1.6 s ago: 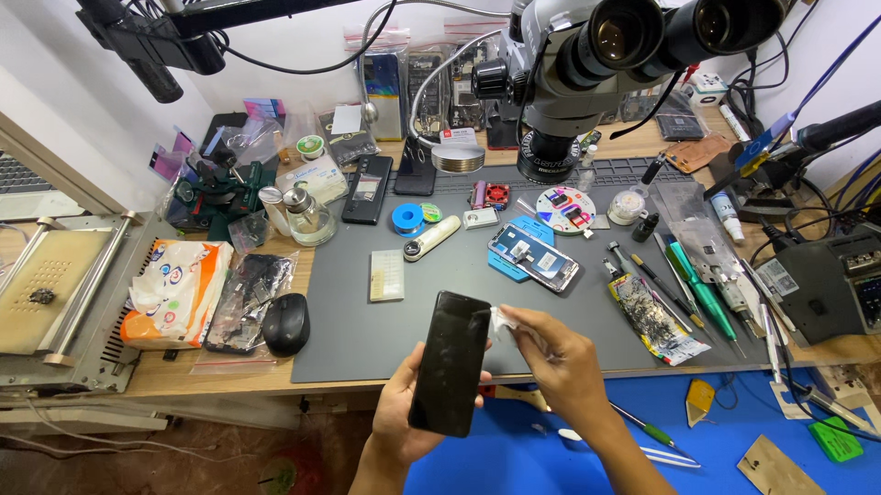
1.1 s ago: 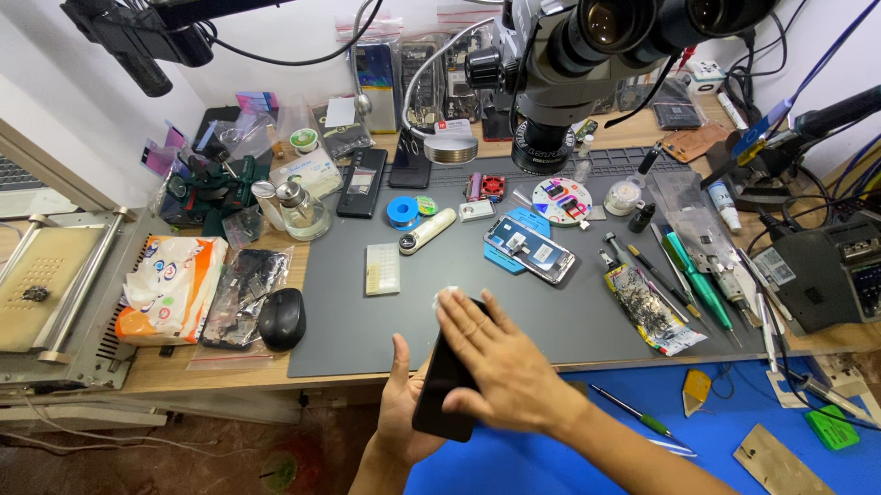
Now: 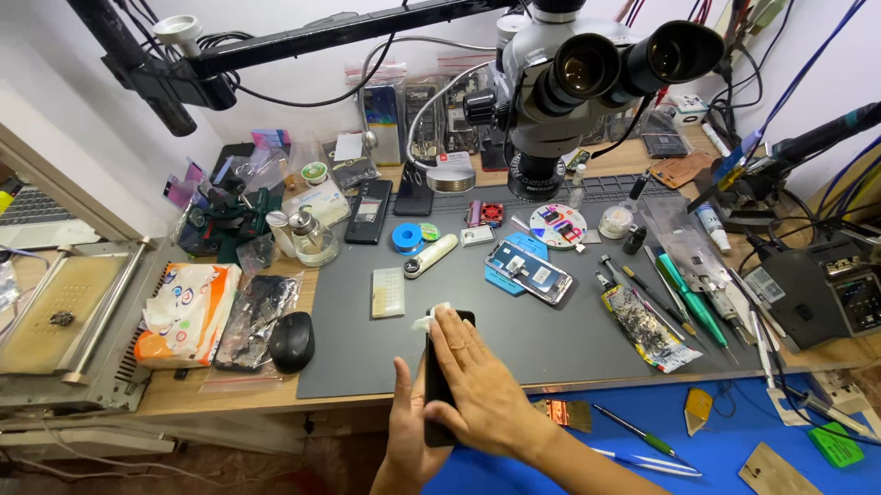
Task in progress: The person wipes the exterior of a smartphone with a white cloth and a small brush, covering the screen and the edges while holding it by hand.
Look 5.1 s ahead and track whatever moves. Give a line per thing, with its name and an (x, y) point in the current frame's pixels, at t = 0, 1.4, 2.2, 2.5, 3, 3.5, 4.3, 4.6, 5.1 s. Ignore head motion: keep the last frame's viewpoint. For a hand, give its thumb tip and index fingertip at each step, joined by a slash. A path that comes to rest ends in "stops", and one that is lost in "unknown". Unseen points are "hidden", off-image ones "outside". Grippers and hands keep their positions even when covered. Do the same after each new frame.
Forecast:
black smartphone: (440, 378) (407, 363) (407, 374) (413, 376) (414, 372) (388, 356) stops
white cloth: (429, 319) (400, 329) (424, 308) (431, 304) (430, 300) (454, 397) (408, 387) (408, 382) (460, 437)
left hand: (399, 360)/(448, 329) (366, 359)/(421, 322) (432, 424)/(398, 378) (401, 374)/(421, 366) (400, 362)/(441, 413) (373, 344)/(389, 314) (372, 348)/(420, 314) (375, 350)/(419, 317) (375, 341)/(403, 311)
right hand: (419, 411)/(430, 322) (391, 433)/(398, 341) (399, 404)/(415, 320) (407, 404)/(427, 317) (403, 393)/(424, 309) (491, 417)/(461, 400) outside/(402, 407) outside/(400, 402) (495, 435)/(470, 439)

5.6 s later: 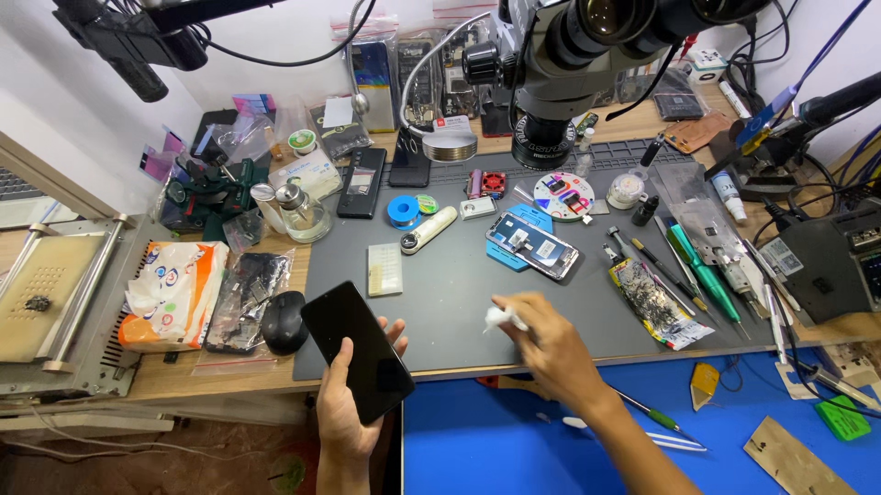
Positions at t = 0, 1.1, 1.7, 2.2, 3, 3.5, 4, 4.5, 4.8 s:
black smartphone: (358, 352) (383, 363) (341, 314) (327, 359) (296, 386) (292, 390) (296, 391) (360, 387) (389, 386)
white cloth: (501, 319) (413, 334) (358, 282) (344, 321) (310, 339) (307, 345) (312, 344) (381, 344) (413, 346)
paintbrush with red-tipped wooden handle: (520, 384) (534, 386) (548, 404) (409, 280) (332, 277) (310, 269) (349, 281) (521, 330) (559, 373)
small clear plastic case: (384, 268) (384, 268) (364, 256) stops
left hand: (346, 341)/(367, 314) (375, 354)/(410, 329) (329, 304)/(348, 282) (316, 351)/(330, 316) (285, 380)/(304, 342) (281, 383)/(291, 341) (282, 383)/(302, 343) (354, 379)/(375, 347) (383, 377)/(399, 343)
right hand: (502, 325)/(493, 303) (503, 380)/(501, 381) (543, 420)/(535, 396) (409, 278)/(416, 283) (325, 278)/(322, 280) (304, 273)/(306, 268) (341, 286)/(359, 287) (523, 340)/(507, 341) (538, 384)/(543, 383)

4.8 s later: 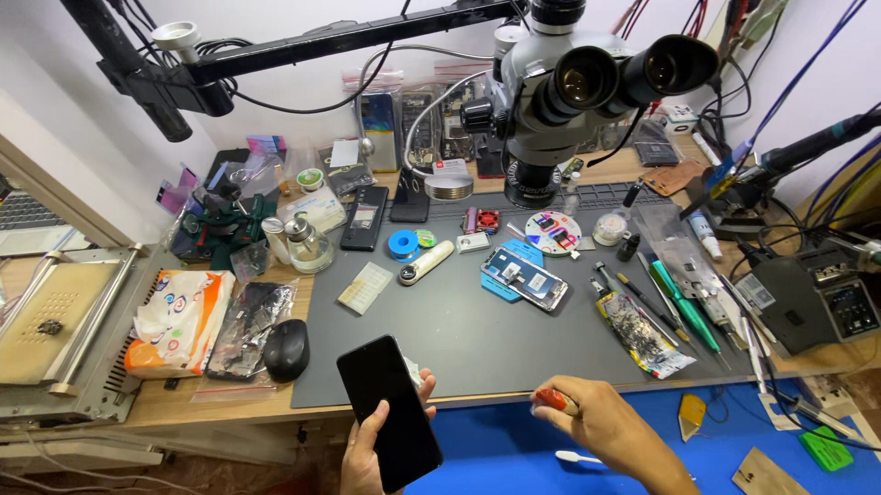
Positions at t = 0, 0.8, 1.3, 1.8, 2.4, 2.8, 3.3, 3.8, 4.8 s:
black smartphone: (390, 412) (388, 365) (389, 334) (382, 334) (373, 339) (364, 338) (388, 342) (468, 392) (462, 415)
white cloth: (413, 373) (411, 331) (412, 309) (403, 306) (390, 306) (380, 306) (411, 311) (507, 377) (458, 335)
paintbrush with red-tipped wooden handle: (553, 400) (600, 414) (541, 318) (519, 351) (501, 379) (485, 366) (603, 451) (631, 448) (631, 448)
left hand: (384, 403)/(399, 370) (387, 356)/(407, 330) (385, 323)/(399, 300) (376, 322)/(393, 301) (365, 328)/(380, 301) (358, 329)/(373, 302) (386, 332)/(404, 307) (467, 381)/(496, 367) (408, 366)/(477, 361)
right hand: (534, 413)/(538, 412) (583, 433)/(585, 419) (514, 334)/(511, 316) (513, 380)/(521, 375) (497, 411)/(490, 418) (487, 384)/(477, 392) (581, 468)/(594, 476) (510, 375)/(495, 345) (468, 356)/(458, 335)

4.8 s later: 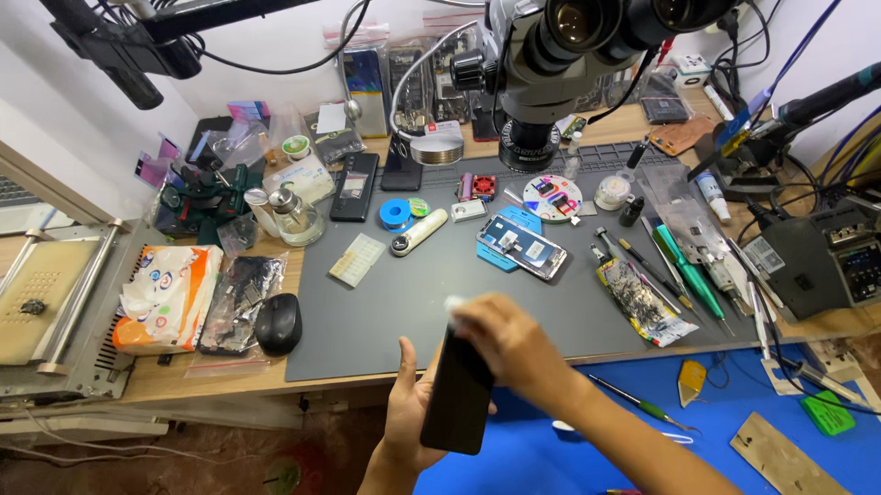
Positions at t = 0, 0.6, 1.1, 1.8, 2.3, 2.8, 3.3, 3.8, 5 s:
black smartphone: (460, 389) (444, 342) (422, 351) (456, 389) (440, 381) (423, 375) (401, 348) (447, 371) (428, 365)
white cloth: (456, 309) (428, 357) (439, 364) (436, 303) (471, 303) (445, 374) (428, 448) (445, 334) (405, 421)
left hand: (404, 341)/(476, 336) (387, 324)/(453, 298) (403, 337)/(426, 299) (458, 405)/(461, 340) (427, 362)/(444, 332) (403, 355)/(439, 328) (377, 331)/(403, 292) (389, 349)/(451, 316) (371, 345)/(445, 321)
right hand: (465, 331)/(455, 309) (443, 386)/(433, 380) (447, 393)/(437, 382) (440, 329)/(437, 313) (482, 322)/(472, 303) (466, 395)/(439, 386) (441, 480)/(421, 470) (455, 364)/(441, 353) (419, 450)/(403, 438)

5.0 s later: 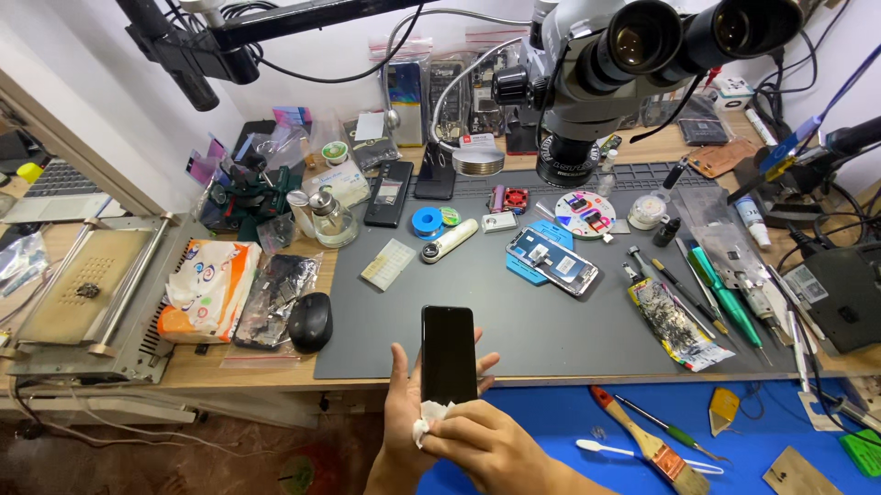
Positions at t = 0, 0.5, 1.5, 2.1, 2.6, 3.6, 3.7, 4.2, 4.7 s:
black smartphone: (449, 368) (403, 362) (484, 421) (445, 337) (419, 359) (496, 298) (463, 296) (366, 291) (365, 280)
white cloth: (431, 421) (487, 482) (507, 467) stops
left hand: (394, 345)/(466, 325) (357, 338)/(415, 308) (435, 375)/(487, 348) (365, 374)/(392, 309) (383, 344)/(438, 326) (445, 320)/(428, 293) (452, 318)/(423, 279) (342, 302)/(384, 281) (369, 292)/(362, 265)
right hand: (439, 452)/(422, 439) (484, 494)/(478, 493) (419, 335)/(435, 260) (372, 402)/(378, 327) (445, 405)/(445, 369) (505, 339)/(497, 332) (470, 341)/(466, 319) (473, 308)/(468, 288) (477, 311)/(470, 297)

